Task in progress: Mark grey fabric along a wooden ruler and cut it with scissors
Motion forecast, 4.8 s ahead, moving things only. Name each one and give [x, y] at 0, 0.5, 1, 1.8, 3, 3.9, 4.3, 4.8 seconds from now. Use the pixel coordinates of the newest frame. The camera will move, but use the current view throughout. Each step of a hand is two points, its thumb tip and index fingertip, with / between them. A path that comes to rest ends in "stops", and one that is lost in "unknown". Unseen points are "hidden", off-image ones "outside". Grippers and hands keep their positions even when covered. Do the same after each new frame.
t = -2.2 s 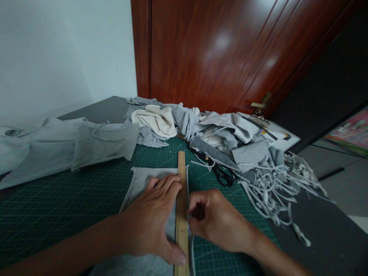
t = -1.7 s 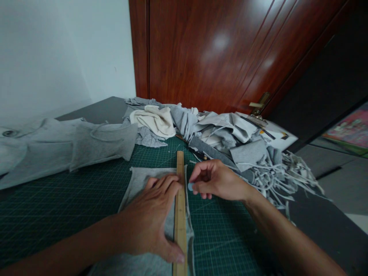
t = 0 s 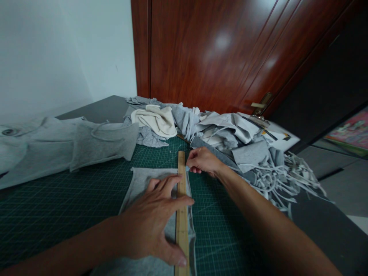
wooden ruler: [182, 219] [182, 219] [181, 230] hidden [233, 237] stops
square grey fabric piece: [145, 219] [145, 219] [145, 219] [152, 231] [135, 225] [136, 222] [136, 217] [137, 214]
blue tailor's chalk: [187, 169] [206, 158] hidden hidden hidden hidden hidden hidden
left hand: [189, 271]/[195, 204] [188, 270]/[193, 203] [188, 263]/[187, 185] [182, 225]/[188, 196] [148, 262]/[188, 232] [135, 275]/[186, 244] [168, 239]/[173, 242] [183, 230]/[188, 200]
right hand: [181, 160]/[183, 160] [201, 155]/[204, 155] [180, 181]/[191, 183] unknown

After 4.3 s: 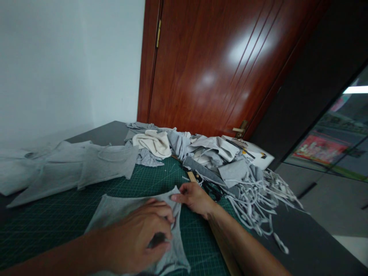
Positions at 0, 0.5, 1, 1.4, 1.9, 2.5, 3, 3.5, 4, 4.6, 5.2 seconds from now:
wooden ruler: [215, 230] [215, 230] [215, 230] [215, 230] [215, 230] [215, 230] [216, 229] [194, 223] [180, 226] [174, 227] [172, 222]
left hand: [165, 246]/[169, 249] [177, 242]/[182, 214] [172, 266]/[181, 207] [173, 268]/[183, 205] outside/[183, 205] outside/[185, 204] outside/[184, 203] outside/[182, 204] [171, 275]/[185, 199] [171, 261]/[183, 193] [171, 247]/[183, 211]
right hand: [166, 203]/[179, 199] [173, 206]/[179, 195] [179, 213]/[180, 199] [178, 225]/[181, 198] [184, 221]/[181, 199] [181, 228]/[184, 205] [208, 220]/[215, 221] [190, 216]/[198, 229] [179, 230]/[177, 232] outside/[177, 251] [204, 258]/[195, 249]

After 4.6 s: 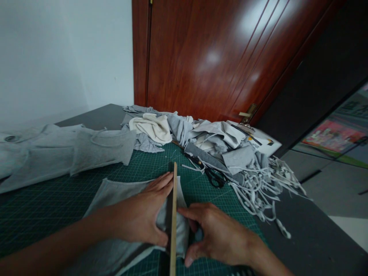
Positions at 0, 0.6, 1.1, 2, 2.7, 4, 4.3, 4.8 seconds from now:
wooden ruler: [174, 219] [172, 209] [176, 209] [175, 208] [175, 212] [176, 216] [181, 213] [182, 207]
blue tailor's chalk: hidden [199, 234] [200, 219] [187, 176] hidden hidden hidden hidden
left hand: [171, 246]/[184, 180] [171, 233]/[184, 198] [173, 253]/[183, 191] [178, 245]/[183, 183] [180, 254]/[182, 186] [180, 255]/[188, 189] [183, 253]/[189, 192] [183, 253]/[186, 196]
right hand: [182, 270]/[178, 237] [205, 242]/[196, 235] [200, 226]/[201, 217] [176, 184]/[176, 178] [176, 195]/[182, 197] [183, 187]/[183, 191] [188, 184]/[187, 186] [185, 179]/[185, 179]

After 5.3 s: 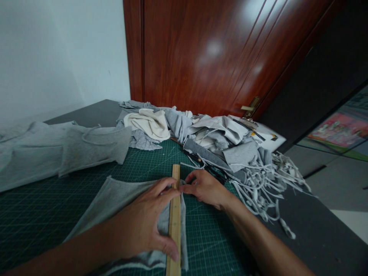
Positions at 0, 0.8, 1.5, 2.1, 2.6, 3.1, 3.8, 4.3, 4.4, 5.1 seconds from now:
right hand: [179, 191]/[185, 186] [175, 198]/[181, 199] [176, 199]/[184, 205] [181, 196]/[186, 199] [178, 220]/[174, 191] [181, 265]/[177, 188] [181, 252]/[181, 181] [180, 245]/[181, 180] stops

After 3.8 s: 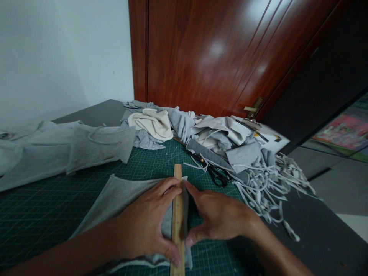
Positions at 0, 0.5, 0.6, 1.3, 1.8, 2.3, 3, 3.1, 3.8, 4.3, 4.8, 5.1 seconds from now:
blue tailor's chalk: hidden hidden hidden hidden hidden [201, 201] [190, 200] [189, 213] [185, 254] [185, 255] [184, 256] [186, 243]
left hand: [184, 261]/[190, 193] [183, 259]/[190, 189] [183, 259]/[190, 189] [181, 260]/[188, 189] [180, 262]/[189, 202] [180, 263]/[186, 204] [181, 265]/[185, 200] [181, 263]/[184, 201] [182, 260]/[187, 199] [181, 259]/[186, 196] [180, 264]/[186, 197] [178, 269]/[186, 197]
right hand: [184, 251]/[183, 181] [183, 244]/[184, 179] [183, 244]/[184, 179] [181, 244]/[182, 181] [181, 245]/[182, 182] [188, 221]/[181, 194] [186, 208]/[189, 203] [186, 220]/[187, 214] [191, 266]/[186, 264] [188, 265]/[186, 264] [187, 269]/[189, 266] [186, 252]/[187, 244]

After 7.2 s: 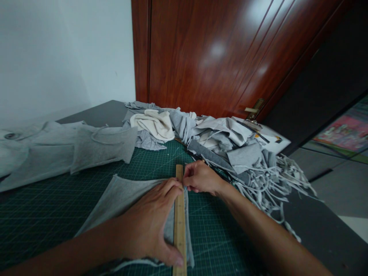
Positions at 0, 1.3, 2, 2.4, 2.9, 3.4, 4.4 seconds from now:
wooden ruler: [180, 220] [180, 221] [180, 225] [180, 224] [179, 220] [179, 219] [220, 212]
square grey fabric piece: [141, 219] [141, 219] [141, 219] [141, 219] [141, 219] [132, 220] [150, 218]
blue tailor's chalk: [185, 188] hidden hidden [204, 174] [205, 172] [205, 172] hidden
left hand: [180, 265]/[187, 197] [178, 270]/[184, 195] [177, 264]/[187, 198] [179, 266]/[187, 198] [171, 216]/[183, 190] [170, 217]/[179, 190] [161, 236]/[172, 249]
right hand: [184, 186]/[186, 183] [187, 191]/[186, 191] [194, 260]/[189, 264] [203, 172]/[201, 172] [179, 200]/[185, 205] [174, 198]/[182, 201] [188, 185]/[194, 183]

